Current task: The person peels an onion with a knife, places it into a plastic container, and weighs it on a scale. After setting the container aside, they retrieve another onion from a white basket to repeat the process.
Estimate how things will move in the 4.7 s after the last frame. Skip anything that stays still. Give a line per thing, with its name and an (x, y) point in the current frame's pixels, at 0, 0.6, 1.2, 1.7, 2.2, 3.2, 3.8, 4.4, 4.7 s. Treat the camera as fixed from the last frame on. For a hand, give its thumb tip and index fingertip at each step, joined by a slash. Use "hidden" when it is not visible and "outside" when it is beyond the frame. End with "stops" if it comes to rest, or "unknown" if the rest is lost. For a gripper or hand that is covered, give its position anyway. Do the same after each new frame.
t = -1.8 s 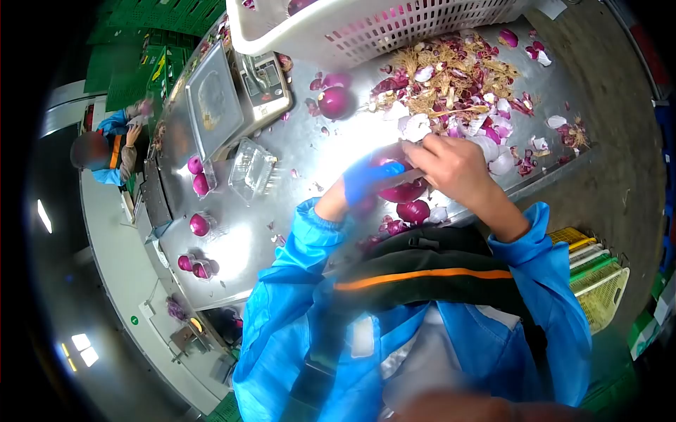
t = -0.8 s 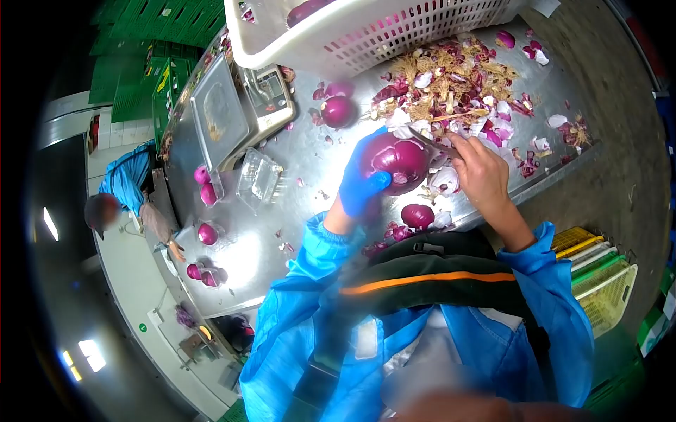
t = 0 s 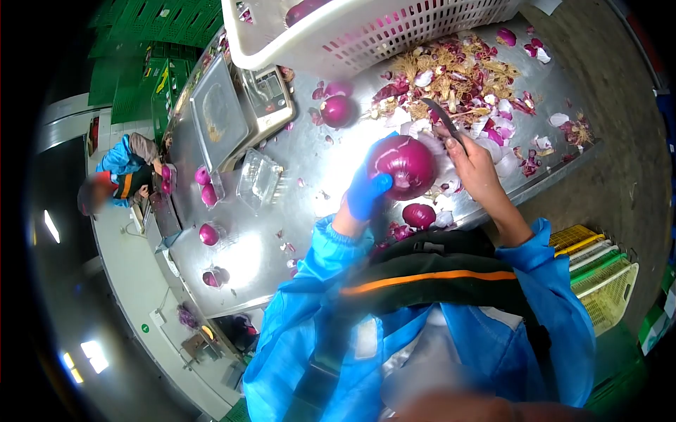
curved knife: (448, 123) (448, 124) (437, 154) (453, 110) (405, 175) (427, 151) (469, 140) (450, 119) (444, 136)
dark red onion: (402, 167) (396, 153) (392, 151) (401, 163) (399, 160) (415, 176) (402, 160) (397, 154) (411, 159)
left hand: (389, 182)/(396, 139) (388, 161)/(391, 131) (401, 164)/(375, 126) (414, 177)/(383, 141) (416, 184)/(394, 137) (423, 202)/(394, 122) (402, 172)/(404, 141) (394, 160)/(408, 137) (371, 141)/(410, 132)
right hand: (445, 145)/(442, 137) (439, 146)/(444, 132) (460, 163)/(454, 135) (450, 133)/(442, 135) (431, 163)/(418, 144) (415, 164)/(415, 141) (466, 144)/(471, 138) (453, 140)/(456, 121) (436, 161)/(435, 137)

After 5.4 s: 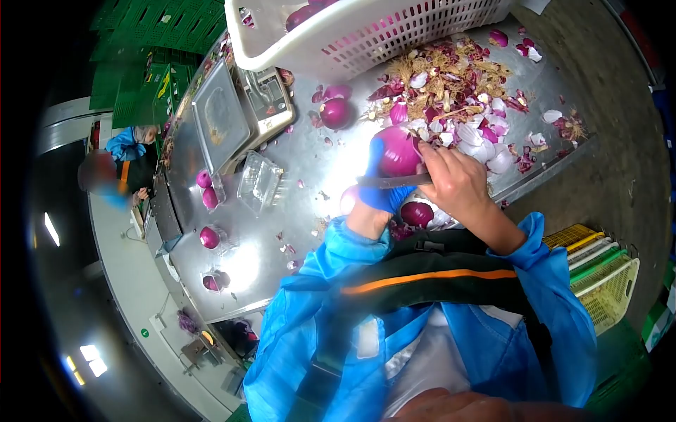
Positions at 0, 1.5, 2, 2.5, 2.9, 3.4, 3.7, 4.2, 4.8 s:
curved knife: (401, 180) (394, 162) (382, 159) (364, 194) (359, 199) (366, 175) (364, 142) (410, 159) (383, 175)
dark red onion: (397, 155) (232, 118) (224, 123) (224, 123) (224, 123) (224, 116) (265, 138) (383, 178) (368, 192)
pale peeled onion: (352, 200) (352, 200) (352, 200) (352, 200) (352, 200) (352, 200) (352, 200) (354, 207) (347, 218)
clear plastic tray: hidden (378, 197) (378, 197) (378, 197) (378, 197) (378, 197) (378, 197) (378, 197) (369, 216)
left hand: (369, 140)/(403, 132) (245, 116)/(214, 113) (238, 172)/(225, 168) (268, 202)/(268, 199) (275, 202)/(264, 201) (230, 114)/(210, 105) (254, 136)/(250, 121) (360, 202)/(348, 167) (356, 222)/(351, 197)
right hand: (423, 171)/(423, 144) (398, 171)/(395, 157) (394, 164)/(388, 155) (377, 196)/(371, 188) (370, 201)/(364, 193) (366, 184)/(365, 176) (358, 169)/(355, 156) (404, 170)/(397, 164) (383, 190)/(387, 168)

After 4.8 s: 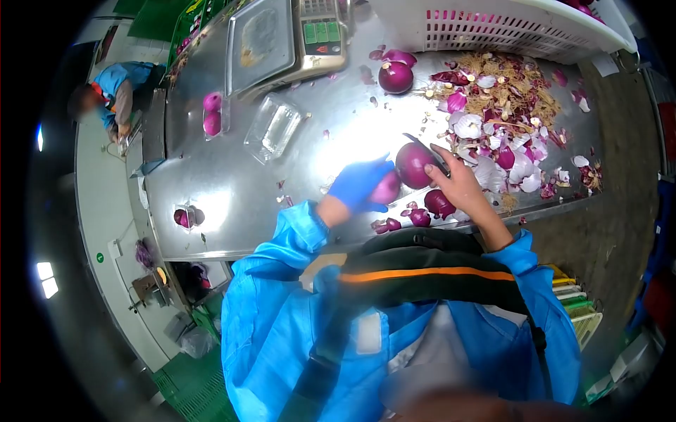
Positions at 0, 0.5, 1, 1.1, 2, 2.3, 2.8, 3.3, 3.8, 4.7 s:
curved knife: (431, 154) (429, 148) (342, 158) (345, 154) (374, 145) (396, 151) (417, 150) (466, 132) (492, 128) (530, 107)
dark red onion: (416, 165) (396, 163) (227, 174) (216, 171) (170, 121) (170, 121) (170, 121) (170, 121) hidden hidden
pale peeled onion: (383, 185) (375, 190) (238, 200) (226, 188) (176, 129) (176, 129) (176, 129) (176, 129) hidden hidden
clear plastic tray: (399, 190) (395, 182) (250, 186) (236, 178) (175, 129) (175, 129) (175, 129) (175, 129) hidden hidden
clear plastic tray: hidden hidden hidden hidden (275, 127) (284, 127) (266, 118) (420, 161) stops
stack of clear plastic trays: (272, 128) (272, 128) (272, 128) (272, 128) (275, 127) (284, 129) (275, 122) (284, 118) stops
red onion: hidden hidden hidden hidden hidden hidden outside outside outside (518, 108)
left hand: (392, 191)/(395, 164) (361, 177)/(370, 162) (232, 206)/(235, 199) (222, 199)/(224, 193) (281, 145)/(282, 143) (290, 144)/(285, 143) (267, 123)/(264, 126) (414, 91)/(418, 50) outside (534, 129)/(521, 78)
right hand: (429, 169)/(434, 148) (425, 167)/(425, 162) (343, 174)/(344, 172) (346, 170)/(347, 170) (373, 160)/(372, 161) (395, 167)/(393, 165) (415, 165)/(413, 164) (461, 146)/(457, 142) (486, 136)/(481, 131) (552, 128)/(555, 96)

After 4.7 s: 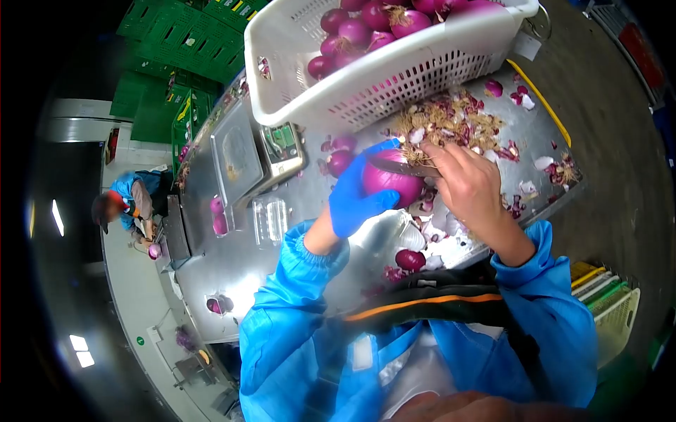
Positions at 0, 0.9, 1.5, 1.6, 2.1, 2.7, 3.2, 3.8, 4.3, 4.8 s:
curved knife: (410, 169) (414, 202) (421, 193) (414, 212) (427, 190) (451, 164) (413, 148) (435, 182) (435, 189) (451, 170)
red onion: (392, 179) (397, 201) (393, 216) (382, 227) (367, 245) stops
red onion: hidden hidden hidden hidden (331, 13) (347, 12) (391, 140) (402, 198) (407, 194) (419, 186)
left hand: (397, 197)/(393, 147) (405, 222)/(386, 175) (400, 230)/(382, 191) (388, 240)/(372, 206) (343, 21)/(329, 10) (363, 16)/(346, 4) (399, 174)/(381, 106) (415, 226)/(388, 160) (416, 215)/(399, 159) (422, 214)/(407, 164)
right hand: (446, 173)/(428, 146) (432, 208)/(426, 186) (409, 213)/(413, 186) (407, 228)/(408, 206) (424, 196)/(424, 188) (446, 167)/(443, 162) (447, 152)/(435, 128) (451, 196)/(447, 167) (424, 203)/(425, 186) (444, 181)/(432, 184)

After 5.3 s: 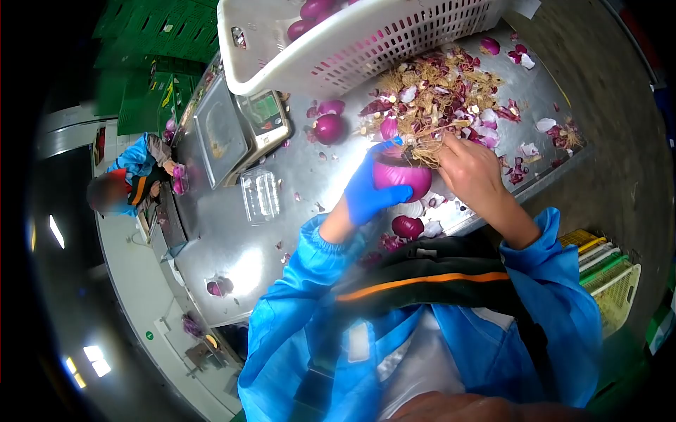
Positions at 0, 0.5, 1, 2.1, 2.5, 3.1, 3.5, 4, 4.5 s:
curved knife: (410, 161) (421, 151) (372, 189) (333, 172) (327, 174) (335, 189) (373, 177) (400, 158) (424, 132)
clear plastic tray: hidden hidden (368, 208) (215, 202) (198, 197) stops
clear plastic tray: hidden hidden hidden hidden (277, 181) (273, 198) (250, 204) (367, 178) (367, 178)
stack of clear plastic trays: (260, 195) (260, 195) (260, 195) (260, 195) (271, 186) (270, 202) (247, 208) (254, 197) (254, 197)
red onion: (361, 213) (361, 213) (361, 213) (213, 205) (199, 199) stops
red onion: (402, 175) (410, 169) (368, 195) (209, 197) (193, 196) stops
red onion: hidden hidden hidden hidden hidden hidden hidden (259, 6) outside
left hand: (409, 192)/(399, 146) (394, 166)/(400, 147) (338, 212)/(337, 200) (215, 213)/(217, 212) (283, 204)/(283, 201) (271, 205)/(271, 204) (257, 210)/(259, 212) (272, 124)/(260, 104) outside
right hand: (440, 164)/(431, 143) (413, 185)/(415, 139) (380, 196)/(375, 171) (333, 194)/(337, 190) (334, 196)/(337, 194) (342, 207)/(343, 207) (374, 195)/(376, 193) (404, 168)/(408, 159) (423, 137)/(429, 135)

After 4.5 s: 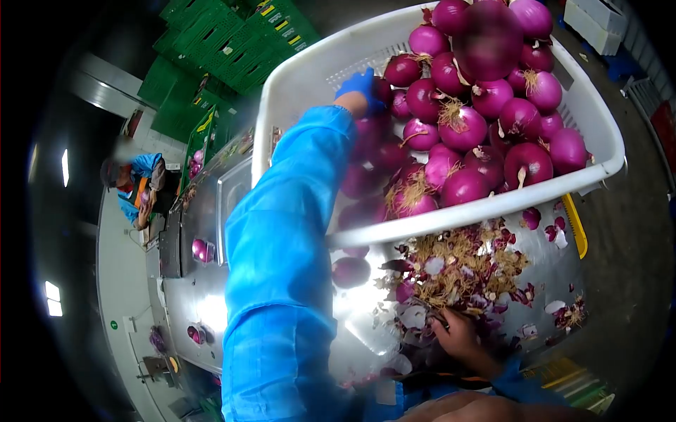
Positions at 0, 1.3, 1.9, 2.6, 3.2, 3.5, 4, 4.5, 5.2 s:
curved knife: (436, 314) (436, 307) (464, 327) (442, 368) (412, 367) (413, 358) (420, 352) (418, 336) (433, 307)
red onion: (377, 93) (373, 91) (409, 340) (395, 356) (396, 360) (398, 371) (400, 371) (360, 338) (380, 342)
left hand: (385, 105)/(371, 70) (386, 103)/(372, 82) (389, 351)/(427, 275) (392, 366)/(385, 309) (403, 382)/(388, 324) (404, 394)/(396, 337) (407, 390)/(406, 353) (365, 348)/(356, 316) (362, 151)/(353, 139)
right hand: (433, 321)/(440, 317) (433, 316)/(434, 311) (469, 339)/(476, 327) (430, 372)/(448, 340) (435, 369)/(434, 358) (440, 358)/(433, 346) (413, 368)/(420, 343) (414, 350)/(416, 341) (430, 314)/(429, 309)

